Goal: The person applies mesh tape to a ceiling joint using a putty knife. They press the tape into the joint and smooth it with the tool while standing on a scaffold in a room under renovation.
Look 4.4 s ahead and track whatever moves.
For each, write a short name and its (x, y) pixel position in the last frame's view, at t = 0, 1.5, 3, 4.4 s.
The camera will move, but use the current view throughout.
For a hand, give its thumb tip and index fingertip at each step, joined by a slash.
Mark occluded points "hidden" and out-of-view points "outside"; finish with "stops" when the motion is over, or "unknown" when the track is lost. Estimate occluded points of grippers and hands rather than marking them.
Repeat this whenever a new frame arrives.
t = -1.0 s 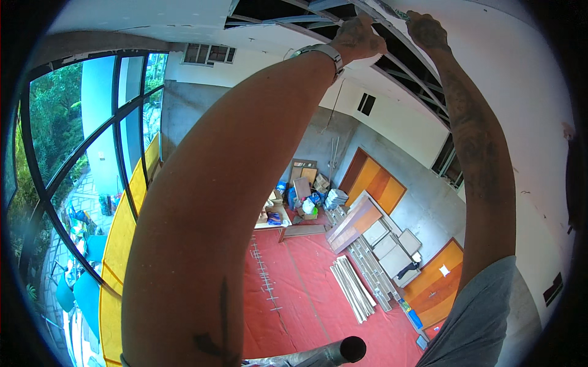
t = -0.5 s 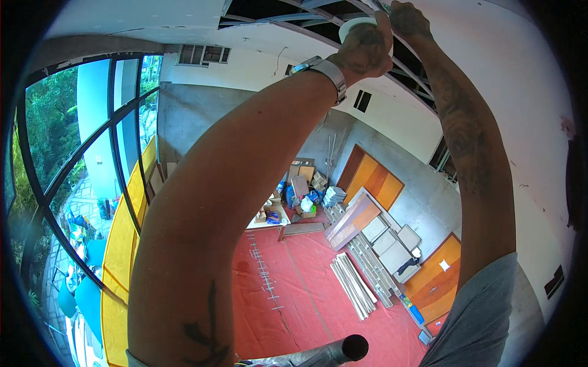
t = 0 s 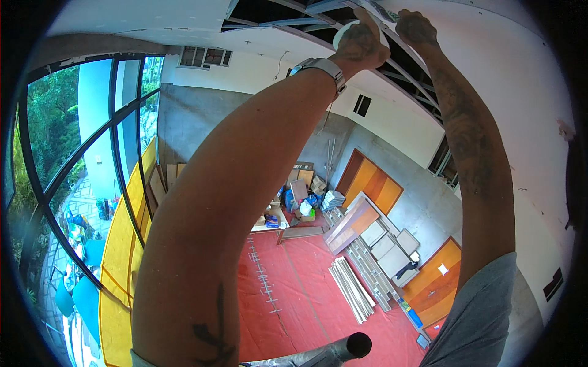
white roll of mesh tape: (355, 39) (367, 41) (390, 310) (387, 308)
metal putty knife: (388, 16) hidden outside (383, 41)
left hand: (390, 55)/(363, 18) (391, 64)/(380, 30) (395, 345)/(408, 332) (396, 338)/(415, 315)
right hand: (402, 20)/(404, 18) (391, 27)/(393, 22) outside (398, 66)/(399, 52)

